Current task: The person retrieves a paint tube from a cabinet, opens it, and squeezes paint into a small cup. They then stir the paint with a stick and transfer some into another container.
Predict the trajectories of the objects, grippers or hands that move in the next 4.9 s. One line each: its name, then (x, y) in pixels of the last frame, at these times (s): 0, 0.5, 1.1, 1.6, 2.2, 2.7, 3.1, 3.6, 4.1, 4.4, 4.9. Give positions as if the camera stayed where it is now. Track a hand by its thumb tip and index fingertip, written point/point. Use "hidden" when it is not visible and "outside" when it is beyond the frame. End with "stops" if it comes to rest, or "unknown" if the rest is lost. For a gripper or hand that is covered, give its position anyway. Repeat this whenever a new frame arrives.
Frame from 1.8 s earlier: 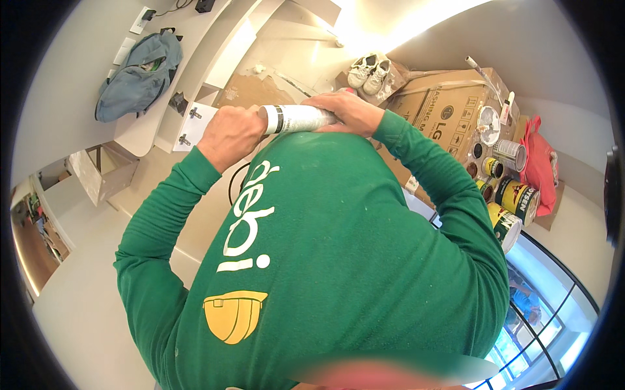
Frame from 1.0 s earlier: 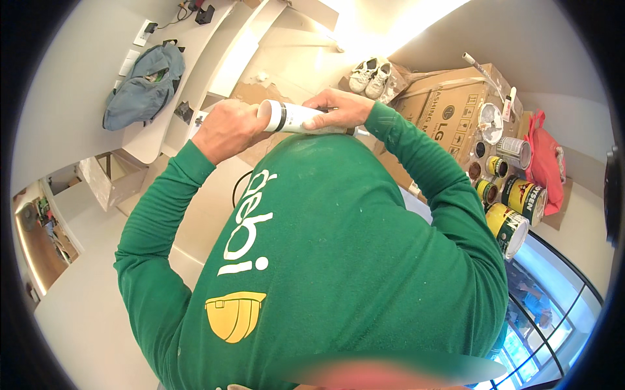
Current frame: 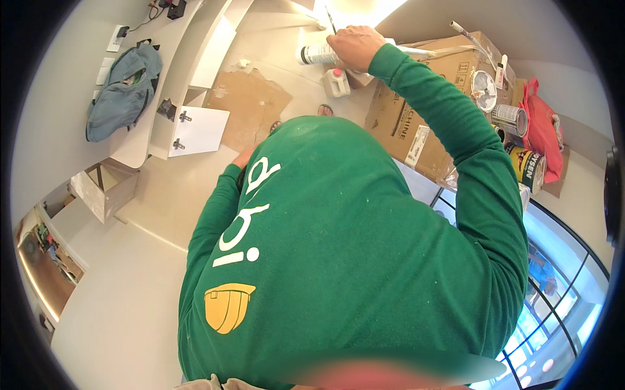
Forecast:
white sealant tube: (337, 53) (337, 56) (338, 75) (322, 99) (316, 95) (315, 96) (321, 90) (314, 78) (315, 85) (316, 89) (335, 71)
thin black-handled paintbrush: (332, 23) (337, 29) (338, 51) (321, 68) (317, 66) (312, 67) (323, 55) (314, 39) (310, 46) (311, 53) (332, 38)
left hand: (260, 141)/(257, 142) (258, 126)/(258, 128) (289, 72)/(283, 74) (290, 90)/(288, 91) (285, 84)/(286, 82) (287, 81)/(282, 84) (250, 91)/(239, 93) (282, 83)/(282, 83) (289, 94)/(286, 93) (284, 101)/(293, 105) (265, 87)/(255, 84)
right hand: (350, 58)/(350, 51) (347, 72)/(337, 43) (335, 99)/(330, 64) (326, 115)/(318, 87) (319, 115)/(315, 84) (316, 115)/(311, 86) (321, 106)/(319, 75) (321, 87)/(312, 66) (325, 94)/(313, 74) (326, 99)/(312, 76) (344, 82)/(335, 60)

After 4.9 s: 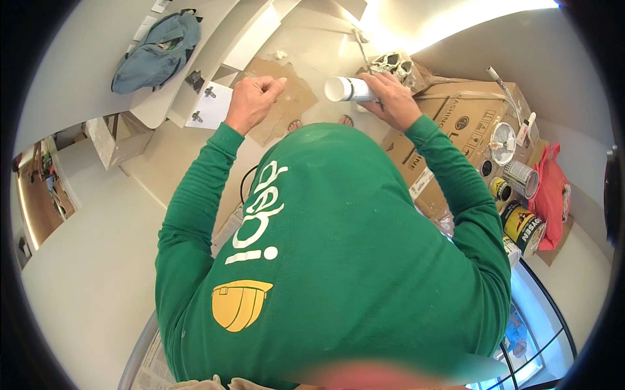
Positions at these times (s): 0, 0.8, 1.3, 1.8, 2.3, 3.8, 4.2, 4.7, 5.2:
white sealant tube: (359, 90) (391, 43) (404, 11) (386, 45) (363, 46) (389, 59) (409, 67) (410, 97) (383, 161)
thin black-handled paintbrush: (364, 57) (364, 14) (374, 9) (385, 4) (362, 1) (403, 24) (431, 46) (437, 101) (407, 179)
left hand: (287, 88)/(280, 82) (363, 68)/(368, 79) (341, 55)/(344, 48) (326, 87)/(333, 60) (340, 100)/(337, 105) (378, 69)/(369, 70) (401, 72)/(398, 65) (405, 92)/(410, 92) (379, 153)/(380, 153)
right hand: (365, 102)/(362, 78) (400, 48)/(373, 31) (425, 5)/outside (389, 60)/(372, 22) (374, 53)/(355, 28) (387, 69)/(389, 53) (406, 80)/(417, 64) (392, 107)/(414, 102) (361, 158)/(385, 165)

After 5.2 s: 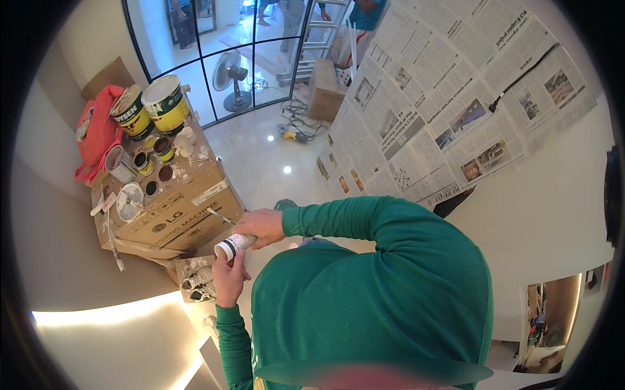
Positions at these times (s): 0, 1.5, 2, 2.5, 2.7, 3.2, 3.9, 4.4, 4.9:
white sealant tube: (239, 242) (319, 155) (292, 173) (287, 172) (285, 171) (287, 181) (291, 178) (255, 220) (277, 224)
thin black-handled paintbrush: (225, 218) hidden (280, 140) (282, 139) (281, 141) (273, 156) (284, 156) (297, 187) (265, 179)
left hand: (241, 252)/(240, 249) (286, 211)/(285, 211) (256, 214)/(258, 211) (257, 210)/(256, 202) (272, 213)/(270, 201) (274, 211)/(269, 206) (280, 215)/(269, 212) (273, 218)/(257, 210) (292, 227)/(274, 203)
right hand: (256, 249)/(239, 237) (332, 168)/(325, 155) (296, 180)/(276, 161) (295, 175)/(276, 156) (297, 176)/(277, 158) (302, 186)/(278, 174) (297, 195)/(284, 172) (301, 210)/(281, 185) (283, 189)/(272, 184)

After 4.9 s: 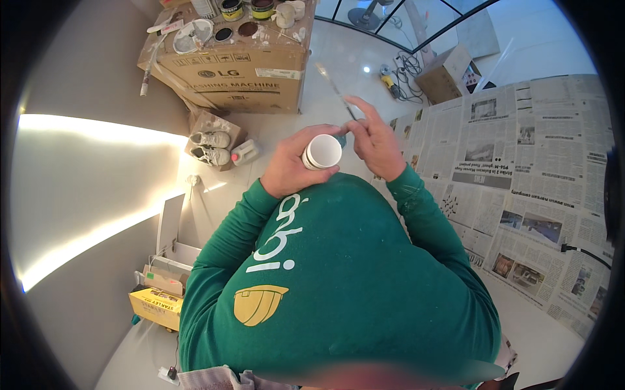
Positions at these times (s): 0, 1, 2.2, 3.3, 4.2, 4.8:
white sealant tube: (321, 154) (273, 161) (295, 153) (391, 99) (408, 37) outside
thin black-handled paintbrush: (345, 101) (329, 85) (395, 112) (412, 87) (420, 24) outside
left hand: (333, 169)/(335, 132) (298, 174)/(288, 133) (322, 174)/(306, 130) (411, 116)/(403, 87) outside outside
right hand: (354, 125)/(347, 111) (321, 93)/(319, 96) (391, 126)/(385, 99) (386, 122)/(392, 98) (397, 39)/(403, 35) outside

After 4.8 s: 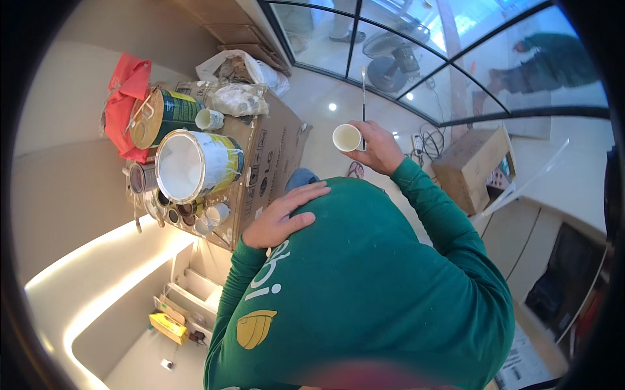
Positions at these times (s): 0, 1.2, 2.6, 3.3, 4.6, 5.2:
white sealant tube: (351, 138) (306, 73) (226, 121) (206, 136) (244, 126) (250, 117)
thin black-handled paintbrush: (364, 109) (305, 44) (251, 48) (168, 68) (194, 88) (135, 43)
left hand: (316, 220)/(327, 191) (293, 82)/(280, 70) (239, 115)/(211, 128) (193, 148)/(190, 167) (256, 115)/(244, 126) (261, 108)/(249, 117)
right hand: (345, 153)/(351, 129) (309, 83)/(301, 64) (246, 37)/(244, 42) (163, 78)/(166, 85) (195, 89)/(202, 82) (176, 37)/(189, 34)

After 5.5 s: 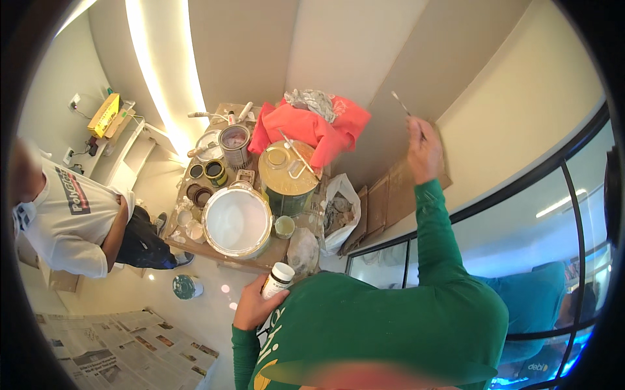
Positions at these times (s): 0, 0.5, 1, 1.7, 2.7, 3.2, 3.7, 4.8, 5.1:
white sealant tube: (276, 283) (292, 292) (298, 291) (252, 325) (248, 327) (253, 327) (260, 325) (283, 286) (302, 272)
thin black-handled paintbrush: (406, 111) (291, 42) (354, 59) (372, 161) hidden hidden hidden (317, 183) (302, 167)
left hand: (287, 293)/(277, 278) (306, 294)/(292, 291) (312, 293)/(296, 291) (264, 333)/(255, 324) (259, 339)/(250, 325) (264, 339)/(254, 325) (271, 338)/(259, 322) (301, 292)/(283, 280) (319, 278)/(301, 264)
right hand: (414, 123)/(409, 119) (290, 51)/(290, 47) (361, 77)/(356, 68) (417, 187)/(397, 165) unknown

